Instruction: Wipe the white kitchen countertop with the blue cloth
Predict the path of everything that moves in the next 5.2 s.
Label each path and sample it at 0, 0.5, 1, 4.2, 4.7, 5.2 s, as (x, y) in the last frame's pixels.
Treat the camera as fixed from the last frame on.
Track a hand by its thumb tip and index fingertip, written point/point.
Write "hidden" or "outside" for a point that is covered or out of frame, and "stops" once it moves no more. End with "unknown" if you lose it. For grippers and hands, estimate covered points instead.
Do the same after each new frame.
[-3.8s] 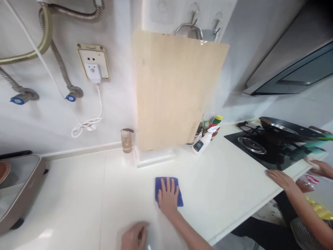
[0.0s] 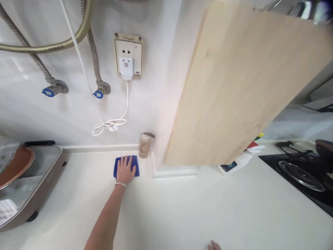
blue cloth: (126, 166) (128, 160) (124, 195) (122, 165) (151, 219) (208, 249)
left hand: (134, 166)/(131, 157) (135, 161)/(133, 153) (134, 196)/(131, 183) (129, 166)/(127, 157) (160, 223)/(157, 202) outside/(205, 226)

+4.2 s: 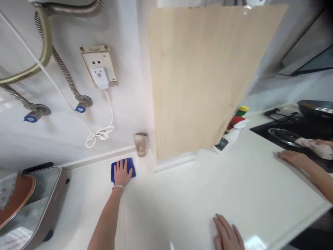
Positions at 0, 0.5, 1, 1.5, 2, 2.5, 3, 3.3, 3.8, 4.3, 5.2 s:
blue cloth: (123, 170) (159, 212) (213, 225) (225, 227) (264, 230) outside (265, 233) (272, 204) (203, 193) (235, 245) (209, 156)
left hand: (130, 169)/(126, 161) (168, 213)/(161, 196) (221, 229)/(207, 205) outside/(117, 242) outside/(119, 244) outside/(120, 243) outside/(119, 242) outside/(119, 243) outside/(117, 245) outside/(118, 243) outside/(115, 246)

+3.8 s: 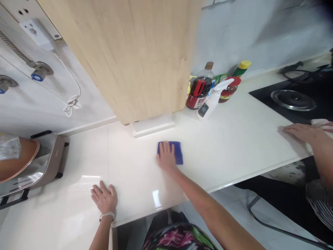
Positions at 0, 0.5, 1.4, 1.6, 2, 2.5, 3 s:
blue cloth: (170, 153) (181, 184) (187, 123) (185, 124) (181, 140) (146, 166) (147, 186)
left hand: (110, 186)/(100, 182) (112, 185)/(101, 181) (109, 186)/(100, 183) (109, 187)/(100, 183) (108, 188)/(99, 184) (108, 191)/(100, 187) (82, 196)/(78, 190)
right hand: (158, 155)/(161, 144) (171, 197)/(166, 180) (178, 122)/(177, 118) (177, 123)/(178, 117) (169, 138)/(174, 128) (136, 175)/(134, 163) (152, 188)/(141, 182)

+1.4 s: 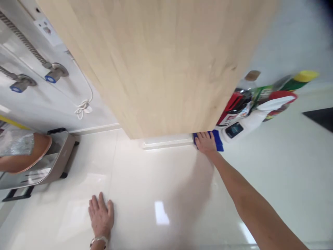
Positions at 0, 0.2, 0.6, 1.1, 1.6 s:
blue cloth: (208, 141) (206, 141) (198, 161) (152, 187) (150, 214)
left hand: (108, 201)/(100, 194) (108, 202)/(100, 194) (107, 204)/(99, 196) (106, 207)/(99, 199) (80, 205)/(78, 197)
right hand: (196, 138)/(196, 132) (195, 138)/(197, 131) (184, 156)/(191, 146) (138, 195)/(138, 179) (155, 218)/(143, 207)

